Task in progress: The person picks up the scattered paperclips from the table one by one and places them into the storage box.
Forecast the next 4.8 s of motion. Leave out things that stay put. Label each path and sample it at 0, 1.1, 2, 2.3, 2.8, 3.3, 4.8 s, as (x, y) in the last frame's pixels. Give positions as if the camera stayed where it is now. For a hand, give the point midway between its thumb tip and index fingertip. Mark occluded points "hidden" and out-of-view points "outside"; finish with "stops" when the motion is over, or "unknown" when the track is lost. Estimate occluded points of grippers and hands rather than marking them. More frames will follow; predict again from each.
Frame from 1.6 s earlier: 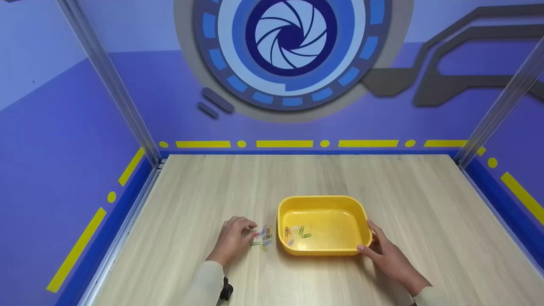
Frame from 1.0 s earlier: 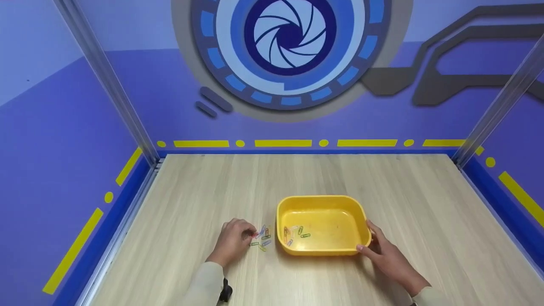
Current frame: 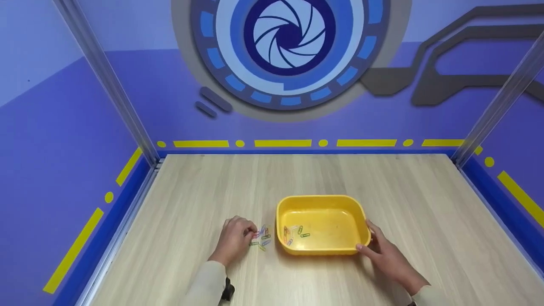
red paperclip: hidden (267, 224) (287, 223) (294, 226) (296, 239) stops
left hand: (259, 234) (271, 226) (290, 224) (295, 226) (293, 219) (283, 219) (255, 225)

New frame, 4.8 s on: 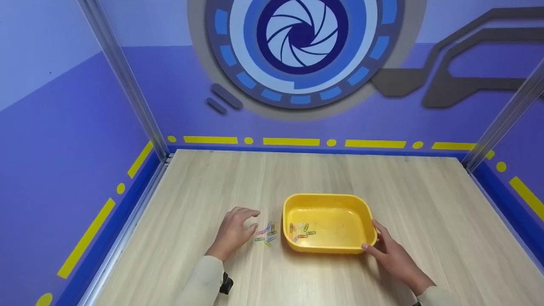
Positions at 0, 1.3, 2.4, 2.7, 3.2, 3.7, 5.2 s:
dark green paperclip: (260, 239) (260, 239) (260, 239) (260, 239) (260, 239) (259, 238) (290, 213)
left hand: (262, 221) (254, 233) (254, 236) (254, 236) (254, 239) (255, 238) (293, 217)

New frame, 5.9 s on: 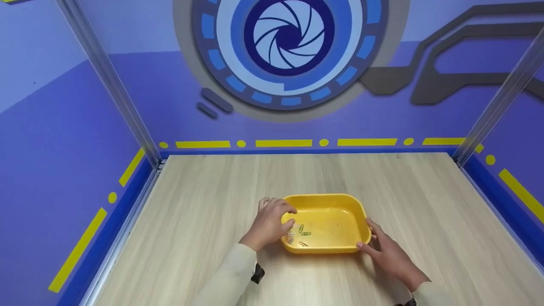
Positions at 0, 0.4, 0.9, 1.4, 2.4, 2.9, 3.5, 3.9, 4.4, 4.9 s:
pink paperclip: hidden hidden hidden hidden (259, 236) (258, 236) (259, 235) (263, 229) (279, 216) (286, 238)
left hand: (298, 219) (288, 218) (269, 227) (262, 236) (262, 240) (260, 241) (260, 239) (266, 232) (283, 220) (296, 223)

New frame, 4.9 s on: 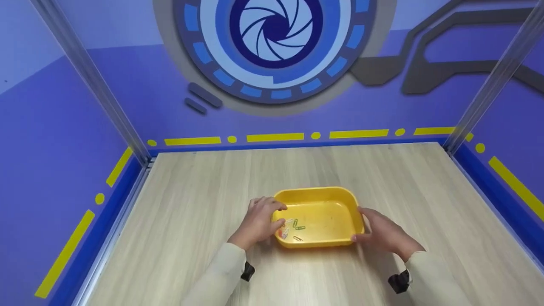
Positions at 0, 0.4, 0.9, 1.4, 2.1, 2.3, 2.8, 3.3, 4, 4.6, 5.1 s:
small bunch of green and red paperclips: (261, 229) (261, 229) (261, 229) (260, 230) (259, 233) (259, 234) (259, 234) (259, 234) (279, 214) (293, 226) (293, 226)
left hand: (289, 217) (271, 217) (266, 233) (266, 237) (264, 237) (264, 236) (263, 240) (262, 238) (282, 218) (272, 210) (268, 226)

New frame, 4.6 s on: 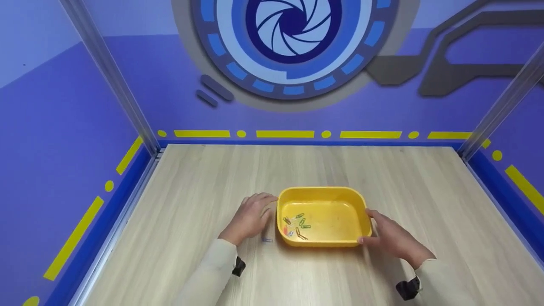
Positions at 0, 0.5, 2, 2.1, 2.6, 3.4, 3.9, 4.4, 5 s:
light blue paperclip: hidden hidden (254, 233) (254, 232) (282, 205) (298, 220) stops
white paperclip: hidden hidden (261, 227) (261, 227) (261, 226) (261, 225) (260, 225) (277, 213) (292, 222)
left hand: (279, 207) (274, 223) (255, 233) (254, 232) (286, 208) (266, 230) (263, 233) (280, 219) (273, 221)

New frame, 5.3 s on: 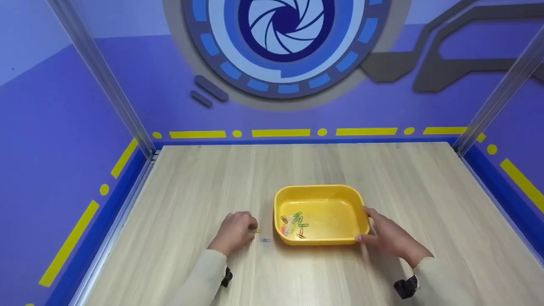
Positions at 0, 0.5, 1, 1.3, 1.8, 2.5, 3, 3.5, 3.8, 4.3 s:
yellow paperclip: (258, 231) (256, 231) (282, 208) (292, 228) stops
blue paperclip: (265, 241) (265, 241) (265, 241) (265, 241) (265, 241) (265, 241) (267, 240) (267, 240) (266, 230) (280, 211)
left hand: (258, 235) (257, 234) (286, 213) (288, 211) (277, 220) (268, 237) (269, 242) (267, 242) (269, 233) (284, 214)

